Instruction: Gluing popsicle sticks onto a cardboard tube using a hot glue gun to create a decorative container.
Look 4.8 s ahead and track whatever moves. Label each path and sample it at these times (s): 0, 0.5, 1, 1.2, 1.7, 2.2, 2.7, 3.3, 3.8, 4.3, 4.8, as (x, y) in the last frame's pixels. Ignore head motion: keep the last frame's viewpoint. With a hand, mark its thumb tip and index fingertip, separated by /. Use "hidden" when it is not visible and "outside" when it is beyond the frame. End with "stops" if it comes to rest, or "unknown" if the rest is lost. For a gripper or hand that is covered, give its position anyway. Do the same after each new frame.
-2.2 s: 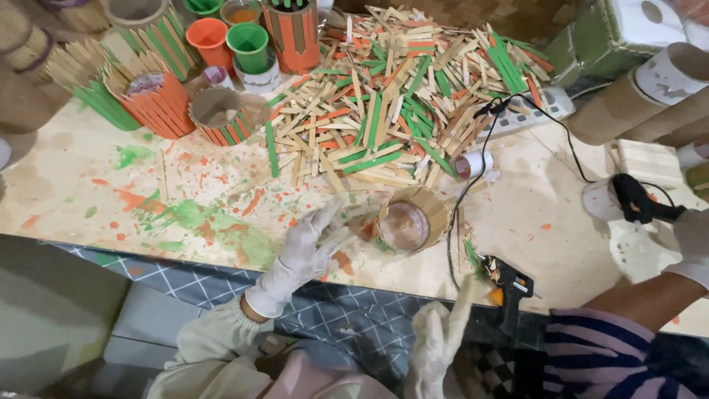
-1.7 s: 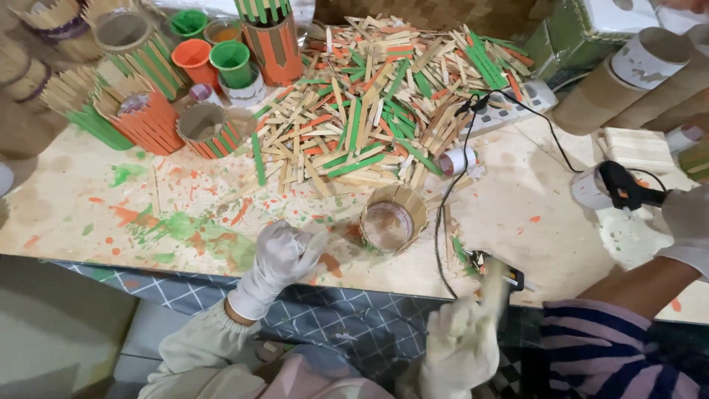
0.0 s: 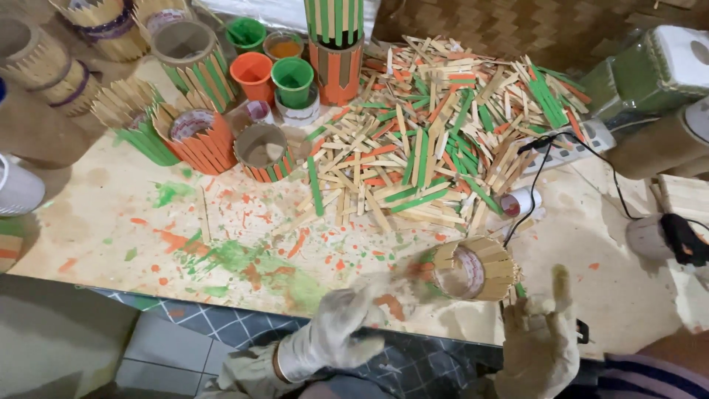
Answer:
short orange popsicle stick: hidden hidden hidden hidden hidden hidden (429, 262) (478, 394) (474, 394) (461, 386) (462, 386)
short green popsicle stick: hidden hidden hidden hidden hidden hidden (429, 258) (492, 388) (481, 385) (493, 383) (477, 390)
left hand: (373, 331)/(383, 295) (379, 338)/(391, 282) (382, 290)/(374, 262) (356, 241)/(375, 220) (375, 131)/(368, 128) (375, 135)/(376, 136) (426, 267)/(432, 263) (469, 396)/(490, 385) (462, 395)/(480, 397) (447, 391)/(460, 378) (452, 390)/(457, 378)
right hand: (560, 323)/(585, 282) (534, 324)/(588, 319) (555, 381)/(610, 378) (548, 310)/(599, 299) (559, 329)/(597, 308) (551, 331)/(573, 312) (512, 350)/(518, 333) (484, 387)/(484, 370) (490, 390)/(485, 384) outside/(507, 396) outside

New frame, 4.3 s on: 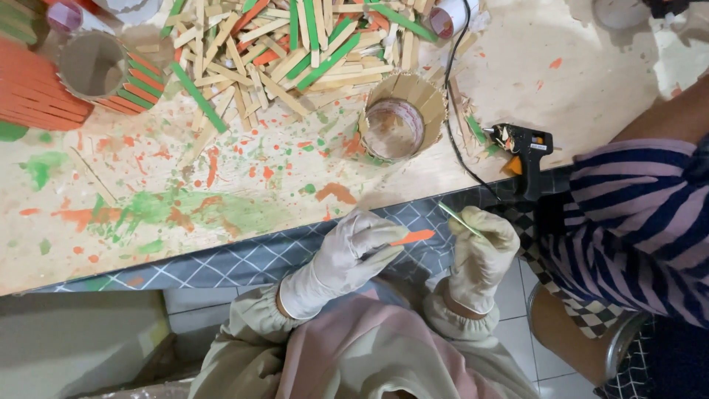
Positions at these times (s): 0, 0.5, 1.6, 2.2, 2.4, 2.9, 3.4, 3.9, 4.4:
short orange popsicle stick: (411, 238) (414, 238) hidden (421, 229) (421, 228) (422, 226) (421, 223) hidden hidden
short green popsicle stick: (461, 221) (440, 234) (413, 239) (409, 230) (409, 230) (413, 230) (412, 225) (410, 220) (412, 232)
left hand: (400, 248)/(406, 231) (406, 245)/(406, 232) (408, 246)/(409, 229) (400, 236)/(400, 221) (403, 235)/(401, 220) (403, 234)/(403, 222) (408, 237)/(406, 225) (409, 228)/(405, 218) (399, 234)/(403, 230)
right hand: (471, 237)/(477, 227) (456, 252)/(459, 241) (424, 242)/(425, 233) (420, 243)/(429, 222) (417, 238)/(424, 221) (416, 232)/(420, 219) (425, 231)/(424, 204) (390, 242)/(417, 194) (393, 259)/(412, 204)

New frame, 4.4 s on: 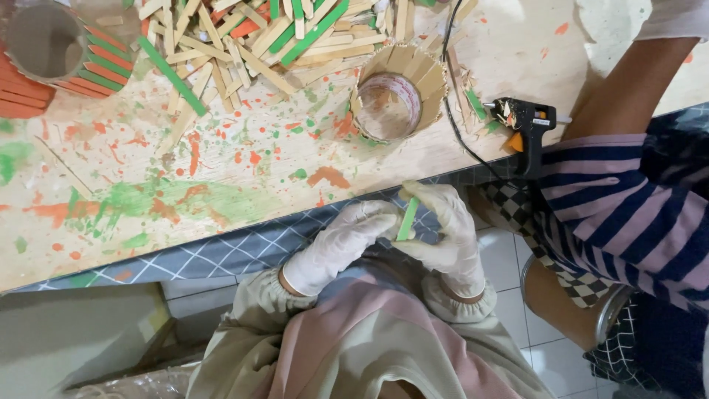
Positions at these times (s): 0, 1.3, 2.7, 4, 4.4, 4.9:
short orange popsicle stick: hidden (383, 207) (407, 199) (405, 207) (400, 207) (389, 203)
short green popsicle stick: (408, 218) (423, 154) stops
black hot glue gun with orange trigger: (527, 122) (527, 122) (462, 193) (470, 189) (505, 142) (500, 124)
left hand: (395, 220)/(399, 215) (382, 211)/(390, 203) (403, 202)/(410, 188) (404, 214)/(410, 202) (395, 213)/(404, 200) (383, 213)/(390, 200)
right hand: (389, 247)/(408, 190) (450, 161)/(501, 134) (455, 195)/(516, 176) (479, 187)/(525, 177) (483, 161)/(549, 144) (446, 159)/(469, 147)

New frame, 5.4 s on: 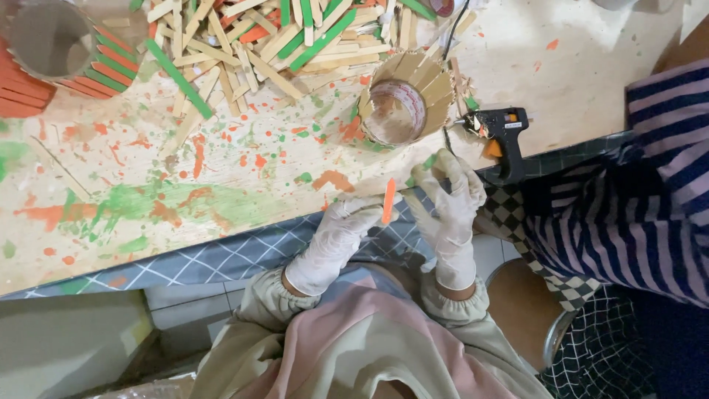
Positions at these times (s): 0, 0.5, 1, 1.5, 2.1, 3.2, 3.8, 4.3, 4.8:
short orange popsicle stick: (389, 201) (394, 202) (400, 208) (397, 208) (399, 208) (397, 208) (395, 204) (392, 206) (406, 215)
short green popsicle stick: (422, 168) (421, 171) (418, 214) (402, 214) (402, 212) (401, 212) (400, 208) (397, 209) (410, 218)
left hand: (378, 217)/(384, 207) (383, 216)/(389, 206) (394, 212)/(399, 199) (396, 207)/(401, 195) (400, 210)/(402, 197) (399, 211)/(398, 201) (398, 210)/(392, 188) (398, 213)/(388, 196) (403, 228)/(400, 219)
right hand: (405, 187)/(416, 171) (400, 183)/(410, 171) (403, 245)/(438, 180) (397, 240)/(453, 174) (393, 235)/(449, 173) (390, 233)/(440, 172) (383, 228)/(432, 172) (385, 233)/(429, 172) (402, 230)/(410, 210)

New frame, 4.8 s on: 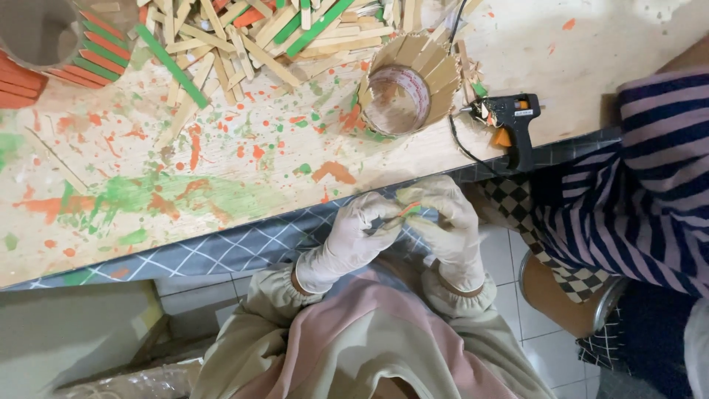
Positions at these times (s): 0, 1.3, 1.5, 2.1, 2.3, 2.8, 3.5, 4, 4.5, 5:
short orange popsicle stick: (408, 208) (411, 198) (411, 194) (407, 196) (404, 198) (400, 198) (406, 193) (410, 204) (401, 206) (399, 161)
short green popsicle stick: (411, 212) hidden hidden hidden hidden hidden (409, 188) (410, 199) hidden hidden
black hot glue gun with orange trigger: (512, 115) (507, 116) (523, 125) (468, 178) (462, 178) (460, 177) (518, 113) stops
left hand: (404, 221)/(401, 213) (398, 205)/(391, 188) (390, 205)/(386, 184) (405, 205)/(404, 189) (404, 206)/(401, 190) (400, 202)/(400, 187) (393, 205)/(388, 190) (393, 216)/(389, 199) (390, 217)/(380, 191) (348, 188)/(338, 160)
right hand: (402, 224)/(412, 203) (484, 139)/(529, 128) (505, 145)/(544, 135) (459, 185)/(491, 163) (463, 187)/(486, 165) (459, 182)/(488, 163) (499, 134)/(549, 116) (422, 209)/(435, 193) (425, 210)/(422, 202) (412, 149)/(413, 159)

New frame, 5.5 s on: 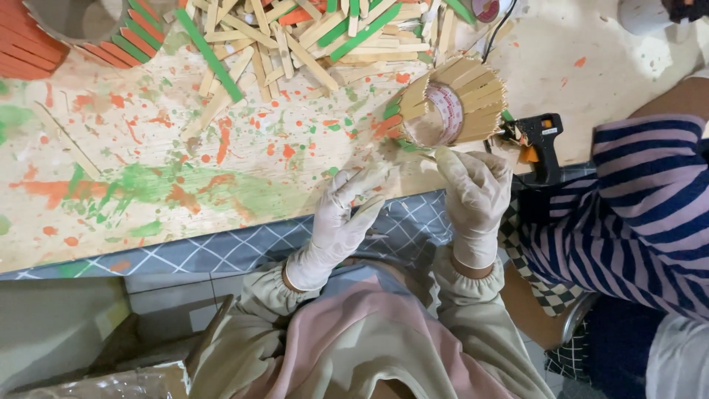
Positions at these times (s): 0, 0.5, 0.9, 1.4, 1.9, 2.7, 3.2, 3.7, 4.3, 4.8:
cardboard tube covered with popsicle sticks: (445, 105) (445, 105) (445, 105) (442, 104) (442, 103) (445, 104) (435, 107) (436, 107) (432, 107) (461, 100)
left hand: (384, 197)/(377, 167) (386, 197)/(378, 166) (400, 183)/(369, 124) (427, 160)/(391, 89) (422, 158)/(391, 89) (433, 162)/(392, 88) (423, 155)/(394, 89) (427, 155)/(390, 91) (436, 159)/(396, 81) (437, 96)/(407, 58)
right hand: (441, 151)/(440, 154) (438, 144)/(437, 146) (439, 140)/(438, 143) (438, 139)/(433, 141) (434, 136)/(431, 140) (462, 140)/(497, 101) (455, 147)/(467, 123) (456, 150)/(465, 128) (452, 151)/(462, 128) (459, 147)/(484, 118)

